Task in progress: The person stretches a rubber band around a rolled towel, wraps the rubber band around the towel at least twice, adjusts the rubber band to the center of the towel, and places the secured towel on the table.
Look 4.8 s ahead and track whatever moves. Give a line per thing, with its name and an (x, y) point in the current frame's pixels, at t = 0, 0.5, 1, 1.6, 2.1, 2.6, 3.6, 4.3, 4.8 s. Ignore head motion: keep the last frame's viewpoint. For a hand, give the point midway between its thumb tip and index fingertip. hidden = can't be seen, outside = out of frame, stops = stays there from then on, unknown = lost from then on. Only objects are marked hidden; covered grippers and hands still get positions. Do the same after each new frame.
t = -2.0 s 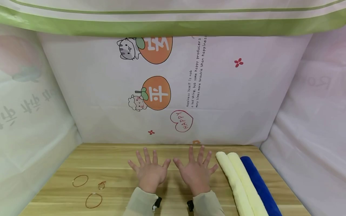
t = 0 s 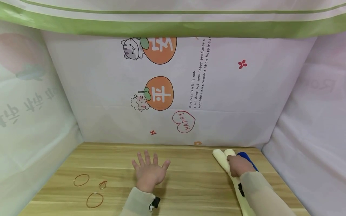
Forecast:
pale yellow rolled towel: (234, 179) (228, 171) (219, 173) (214, 175) (214, 175) (213, 173) (214, 175) stops
pale yellow rolled towel: (231, 154) (227, 149) (248, 177) stops
blue rolled towel: (249, 161) (258, 173) (261, 179) stops
right hand: (234, 167) (225, 160) (215, 162) (211, 165) (207, 163) (204, 163) (197, 155) (194, 156) (193, 157)

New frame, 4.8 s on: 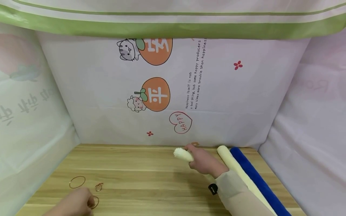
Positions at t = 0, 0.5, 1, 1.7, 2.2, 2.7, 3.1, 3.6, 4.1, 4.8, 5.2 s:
pale yellow rolled towel: (209, 178) (209, 178) (209, 179) (207, 180) (207, 180) (207, 180) (182, 161) (179, 160) (182, 158) (194, 171) (192, 171)
red rubber band: (95, 202) (95, 202) (101, 197) (124, 180) (130, 171) (145, 163) (168, 156) (171, 157) (171, 158) (173, 155) (171, 146)
left hand: (88, 211) (90, 209) (104, 201) (125, 176) (138, 167) (155, 159) (175, 156) (177, 158) (177, 160) (163, 152) (154, 145)
right hand: (190, 158) (190, 157) (189, 158) (189, 159) (189, 159) (187, 160) (182, 160) (179, 159) (178, 156) (191, 141) (192, 140)

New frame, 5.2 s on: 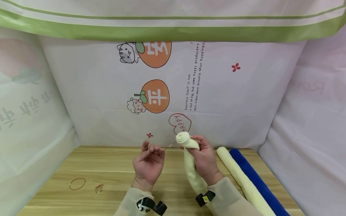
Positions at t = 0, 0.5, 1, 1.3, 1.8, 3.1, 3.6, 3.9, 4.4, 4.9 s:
pale yellow rolled towel: (191, 172) (187, 172) (190, 175) (183, 159) (181, 160) (180, 160) (177, 160) (184, 174) (176, 165) (176, 163)
red rubber band: (169, 146) (165, 146) (176, 149) (172, 153) (172, 155) (171, 158) (168, 158) stops
left hand: (153, 146) (157, 139) (175, 148) (177, 150) (178, 156) (175, 157) (171, 155) (173, 155) (170, 155) (173, 159)
right hand: (191, 141) (184, 147) (182, 151) (177, 157) (177, 159) (176, 160) (175, 160) (176, 159) (173, 165) (175, 163)

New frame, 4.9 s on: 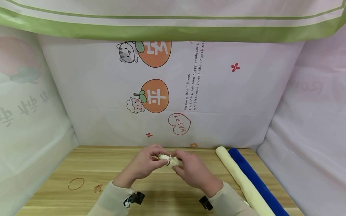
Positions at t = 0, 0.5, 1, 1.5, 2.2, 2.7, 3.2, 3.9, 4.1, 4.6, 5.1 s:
pale yellow rolled towel: (176, 163) (183, 176) (186, 180) (191, 186) (187, 181) (184, 178) (182, 178) stops
left hand: (173, 159) (172, 157) (170, 157) (172, 158) (167, 155) (162, 152) (160, 150) (158, 149) (157, 148) (153, 147) (153, 147)
right hand: (175, 162) (174, 161) (171, 163) (174, 165) (176, 160) (177, 160) (178, 162) (183, 163) (183, 165) (185, 168) (187, 168)

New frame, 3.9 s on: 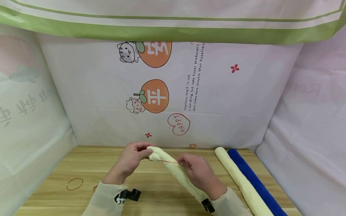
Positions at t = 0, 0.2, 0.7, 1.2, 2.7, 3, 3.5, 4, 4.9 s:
pale yellow rolled towel: (181, 176) (181, 177) (179, 177) (180, 177) (174, 171) (176, 171) (170, 167) (175, 169) (179, 174)
red rubber band: (168, 161) (169, 163) (170, 165) (167, 164) (164, 166) (165, 165) (166, 164) (168, 166) (172, 167)
left hand: (157, 149) (156, 148) (153, 147) (152, 147) (165, 163) (166, 161) (167, 159) (168, 161) (163, 158)
right hand: (182, 163) (183, 165) (185, 168) (187, 169) (174, 167) (169, 169) (171, 164) (175, 171) (175, 167)

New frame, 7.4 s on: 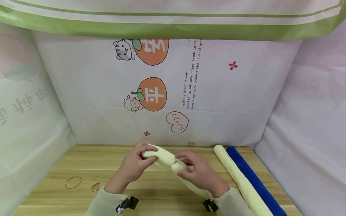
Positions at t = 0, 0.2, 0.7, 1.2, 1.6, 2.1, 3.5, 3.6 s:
pale yellow rolled towel: (180, 168) (179, 167) (179, 172) (175, 177) (175, 179) (174, 173) (178, 165) (179, 165)
red rubber band: (174, 164) (172, 164) (172, 169) (170, 171) (170, 173) (172, 170) (181, 167) (182, 167)
left hand: (162, 155) (162, 153) (162, 155) (157, 151) (158, 151) (147, 148) (142, 145) (144, 145)
right hand: (179, 165) (178, 167) (177, 167) (172, 170) (174, 172) (181, 171) (195, 169) (195, 167)

